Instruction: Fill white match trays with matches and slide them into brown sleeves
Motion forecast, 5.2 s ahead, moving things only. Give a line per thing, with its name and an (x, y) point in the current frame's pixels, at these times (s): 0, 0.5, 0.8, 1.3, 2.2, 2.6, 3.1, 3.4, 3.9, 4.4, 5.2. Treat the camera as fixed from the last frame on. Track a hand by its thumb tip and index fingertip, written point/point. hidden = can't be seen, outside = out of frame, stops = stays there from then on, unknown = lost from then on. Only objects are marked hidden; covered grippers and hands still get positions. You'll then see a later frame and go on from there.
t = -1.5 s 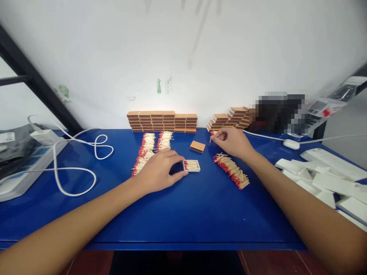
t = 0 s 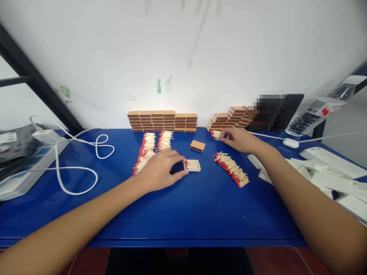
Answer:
white match tray: (192, 165) (193, 166) (192, 164) (189, 163) (191, 164) (191, 165) (192, 165) (192, 165) (192, 165) (192, 165) (186, 152)
red-tipped matchstick: (221, 139) (220, 141) (214, 141) (189, 161) hidden hidden hidden hidden hidden hidden hidden
left hand: (188, 171)/(186, 162) (188, 172)/(186, 163) (187, 170)/(185, 162) (186, 168)/(184, 160) (187, 170)/(185, 161) (186, 170)/(185, 162) (187, 170)/(186, 160) (188, 170)/(187, 161) (188, 171)/(190, 164) (190, 173)/(192, 158) (184, 159)/(182, 153)
right hand: (223, 141)/(222, 141) (222, 141)/(223, 143) (214, 141)/(218, 144) (190, 162)/(194, 166) (191, 162)/(195, 166) (191, 162)/(191, 166) (192, 160)/(194, 162) (191, 162)/(191, 167) (197, 152)/(197, 155) (200, 152)/(201, 148) (202, 156)/(199, 146)

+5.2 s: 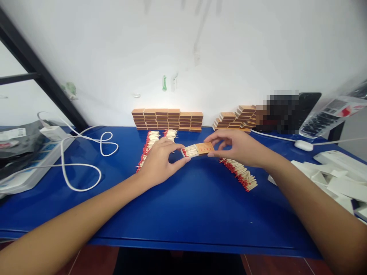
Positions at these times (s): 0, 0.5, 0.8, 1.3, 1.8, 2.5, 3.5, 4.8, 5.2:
brown matchbox sleeve: (205, 148) (201, 146) (196, 151) (196, 149) (187, 111) (181, 110) (185, 111) stops
white match tray: hidden hidden hidden hidden hidden hidden (223, 137) (191, 165) (191, 165)
left hand: (188, 159)/(186, 152) (187, 156)/(186, 147) (190, 160)/(188, 149) (190, 160)/(187, 148) (187, 160)/(189, 155) (188, 161)/(188, 157) (190, 160)/(189, 151) (190, 172)/(188, 163) (189, 171)/(188, 163)
right hand: (207, 156)/(204, 146) (204, 153)/(203, 143) (199, 158)/(197, 147) (200, 155)/(197, 145) (191, 115)/(194, 112) (189, 113)/(191, 113) (223, 134)/(219, 134) (221, 137)/(223, 135) (219, 139)/(222, 137)

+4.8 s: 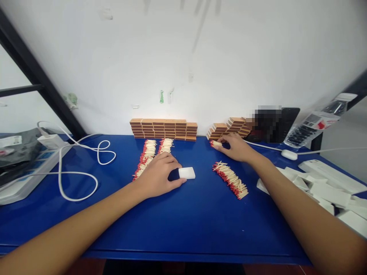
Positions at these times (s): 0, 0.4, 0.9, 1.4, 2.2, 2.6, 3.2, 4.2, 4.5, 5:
small pile of red-tipped matches: (217, 144) (215, 145) (214, 148) (212, 151) stops
red-tipped matchstick: hidden hidden hidden hidden hidden hidden (215, 151) (188, 170) stops
right hand: (215, 146)/(217, 144) (213, 148)/(216, 146) (214, 148)/(216, 148) (214, 151)/(218, 153) (213, 150)/(217, 153) (211, 152)/(219, 154) (212, 153)/(218, 155) (193, 170)/(195, 172) (194, 167)/(195, 168) (215, 155)/(215, 157)

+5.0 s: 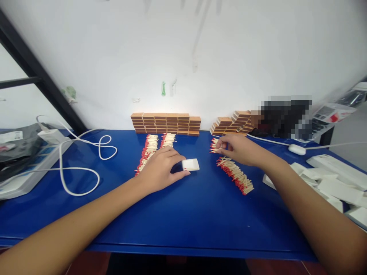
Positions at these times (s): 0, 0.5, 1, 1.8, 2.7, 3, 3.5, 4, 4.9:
right hand: (218, 150)/(219, 152) (217, 152)/(219, 155) (217, 150)/(223, 154) (198, 167)/(199, 172) (216, 145)/(218, 149) (225, 153)/(226, 152) (223, 159)/(229, 158) (225, 153)/(229, 156) (199, 166)/(199, 169)

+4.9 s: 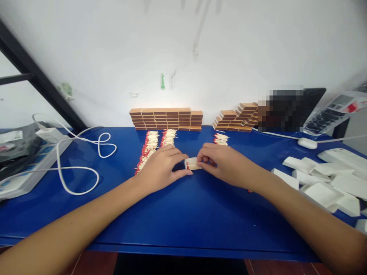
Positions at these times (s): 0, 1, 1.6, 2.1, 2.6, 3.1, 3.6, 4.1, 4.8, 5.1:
pinch of red-tipped matches: hidden hidden (226, 152) (215, 148) (194, 164) (193, 164) (194, 165) (193, 165) (193, 165) hidden
pinch of red-tipped matches: hidden hidden hidden hidden hidden hidden hidden (223, 149) (219, 150) (202, 154)
right hand: (201, 162)/(201, 166) (230, 157)/(237, 157) (236, 157)/(237, 158) (219, 149)/(224, 152) (202, 162)/(204, 166) (205, 155)/(206, 157) (228, 148)/(227, 149) (225, 152)/(228, 153) (217, 149)/(226, 153) (204, 153)/(208, 157)

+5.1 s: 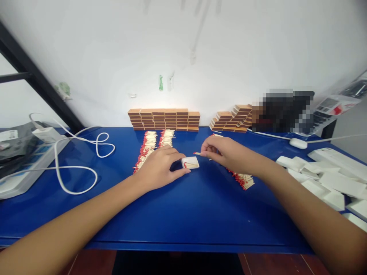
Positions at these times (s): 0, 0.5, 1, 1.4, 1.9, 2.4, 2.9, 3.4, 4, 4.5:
pinch of red-tipped matches: (199, 154) (191, 163) hidden hidden hidden hidden hidden hidden hidden hidden
pinch of red-tipped matches: hidden hidden hidden hidden hidden hidden hidden (219, 147) (220, 149) (202, 155)
right hand: (201, 153)/(205, 156) (199, 155)/(199, 158) (220, 148)/(222, 150) (219, 151)/(227, 154) (198, 164)/(202, 167) (197, 163)/(195, 165) (218, 141)/(220, 143) (221, 149)/(224, 151) (221, 153)/(227, 155) (205, 156)/(210, 158)

